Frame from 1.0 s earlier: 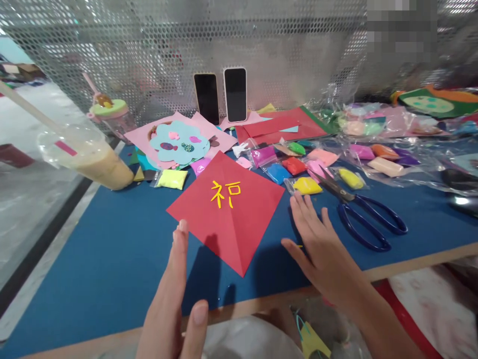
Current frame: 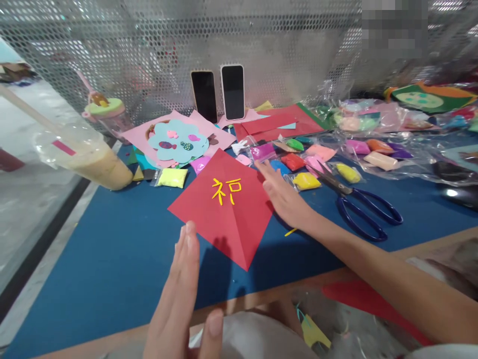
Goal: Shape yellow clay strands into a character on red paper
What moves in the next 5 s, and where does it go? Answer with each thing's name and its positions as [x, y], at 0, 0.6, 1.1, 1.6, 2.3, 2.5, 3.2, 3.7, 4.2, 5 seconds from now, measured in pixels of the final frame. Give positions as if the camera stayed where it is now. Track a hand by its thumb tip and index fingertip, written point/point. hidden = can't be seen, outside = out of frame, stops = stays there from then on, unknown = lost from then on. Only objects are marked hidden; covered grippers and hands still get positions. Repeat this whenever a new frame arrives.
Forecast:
thin yellow clay strand: [291, 232] [290, 231] [291, 229] [285, 227] [257, 214] [244, 195] [232, 191] stops
right hand: [260, 184]/[253, 164] [298, 227]/[292, 229] [299, 224]/[293, 227] [290, 225]/[283, 221] [265, 211]/[264, 213] [251, 195]/[252, 197] [242, 192]/[241, 192] [242, 192]/[241, 193] [243, 191]/[241, 192] [246, 190]/[244, 193]

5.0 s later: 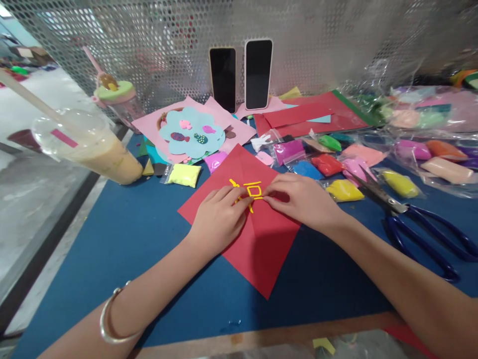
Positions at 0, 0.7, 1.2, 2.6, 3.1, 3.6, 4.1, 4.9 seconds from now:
small yellow clay piece: hidden hidden hidden [326, 272] [362, 295] [416, 331] outside hidden
left hand: [246, 207]/[253, 201] [249, 207]/[262, 198] [251, 207]/[264, 197] [302, 276]/[310, 268] outside/[407, 355] outside/[448, 347] outside/[441, 349] outside/[409, 295]
right hand: [269, 195]/[265, 198] [271, 199]/[263, 199] [275, 200]/[266, 200] [325, 267]/[325, 266] [417, 231]/[344, 186] [473, 235]/[392, 174] outside/[474, 182] outside/[423, 185]

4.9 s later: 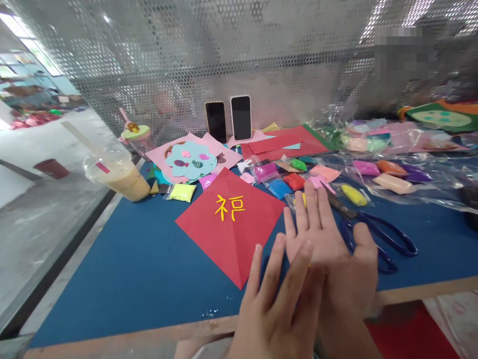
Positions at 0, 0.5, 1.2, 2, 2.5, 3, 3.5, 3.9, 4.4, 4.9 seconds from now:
small yellow clay piece: hidden hidden hidden [275, 238] [274, 237] [271, 234] [271, 239] [268, 238] [266, 242] [266, 242]
left hand: [331, 323]/[320, 264] [317, 255]/[295, 201] [321, 213]/[284, 176] [273, 241]/[279, 241] [271, 239]/[276, 239] [266, 236]/[270, 236] [266, 241]/[267, 234] [265, 242]/[265, 240] [263, 245]/[264, 243] [262, 247]/[261, 243]
right hand: [359, 222]/[322, 191] [307, 224]/[278, 210] [296, 225]/[269, 207] [293, 214]/[266, 203] [279, 226]/[264, 211] [277, 235]/[278, 233] [278, 232]/[278, 236] [273, 238]/[271, 236] [270, 243]/[267, 235] [270, 243]/[270, 243]

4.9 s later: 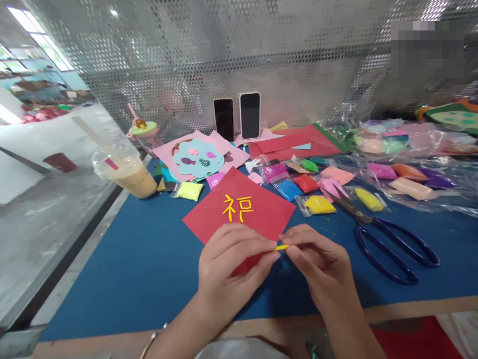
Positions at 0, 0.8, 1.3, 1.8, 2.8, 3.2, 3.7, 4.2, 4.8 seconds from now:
small yellow clay piece: [282, 248] [276, 244] [274, 242] [277, 250] [255, 219] [254, 217] [255, 216] stops
left hand: [278, 253]/[278, 250] [267, 248]/[275, 240] [265, 248]/[274, 242] [270, 252]/[274, 251] [219, 247]/[221, 220] [223, 248]/[230, 224] [221, 250]/[232, 234] [265, 253]/[259, 222] [265, 252]/[260, 224]
right hand: [284, 249]/[285, 249] [275, 244]/[275, 244] [279, 245]/[275, 236] [280, 250]/[277, 245] [256, 217]/[258, 222] [254, 214]/[258, 220] [259, 211]/[259, 214] [261, 214]/[256, 214] [263, 211]/[256, 214]

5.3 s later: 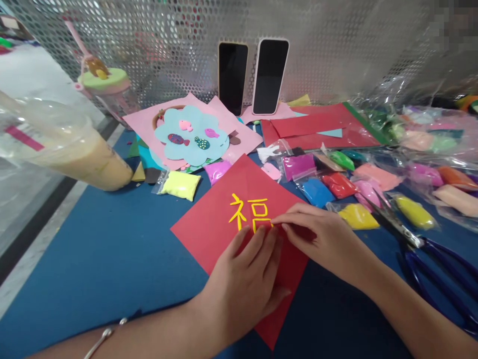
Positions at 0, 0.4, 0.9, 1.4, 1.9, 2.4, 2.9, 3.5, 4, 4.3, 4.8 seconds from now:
bag of yellow clay: [357, 216] [357, 216] [357, 216] [357, 216] [357, 216] [352, 223] [374, 304] [332, 303] [364, 302] [407, 269] outside
pinch of yellow clay: hidden hidden hidden hidden hidden hidden hidden hidden [280, 259] [285, 267] [322, 316]
left hand: [291, 284]/[281, 242] [290, 283]/[279, 244] [289, 280]/[278, 241] [289, 279]/[279, 240] [294, 288]/[287, 249] [290, 285]/[287, 254] [314, 280]/[326, 279] [286, 284]/[297, 274] [277, 264]/[276, 262] [283, 274]/[286, 260] [317, 321]/[342, 333]
right hand: [288, 226]/[273, 225] [287, 227]/[269, 227] [297, 232]/[274, 228] [295, 234]/[271, 228] [348, 205]/[329, 197] [344, 231]/[332, 205] [339, 287]/[337, 261] [301, 292]/[308, 271] [333, 283]/[343, 263] [372, 258]/[371, 238] [348, 325]/[294, 285]

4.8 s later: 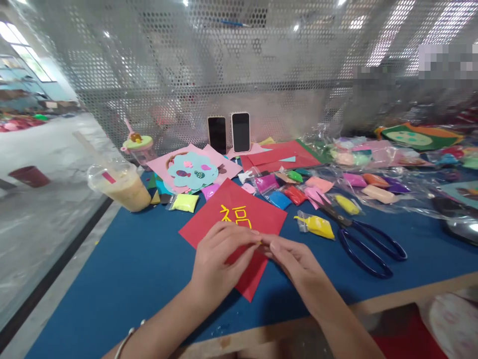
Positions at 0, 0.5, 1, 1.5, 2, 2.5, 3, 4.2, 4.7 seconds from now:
bag of yellow clay: [317, 226] [317, 226] [311, 225] [312, 224] [308, 225] [309, 228] [306, 230] [301, 223] hidden
left hand: [254, 242]/[261, 241] [259, 263]/[272, 257] [285, 221]/[289, 219] [294, 220]/[297, 220] [301, 202]/[303, 201] [301, 231]/[300, 230] [301, 221]/[303, 223] [254, 257]/[260, 250] [296, 307]/[309, 285]
right hand: [268, 242]/[251, 239] [288, 246]/[261, 241] [297, 232]/[297, 214] [295, 232]/[295, 213] [298, 234]/[293, 212] [297, 238]/[292, 216] [297, 242]/[293, 220] [259, 256]/[251, 263] [335, 234]/[295, 207]

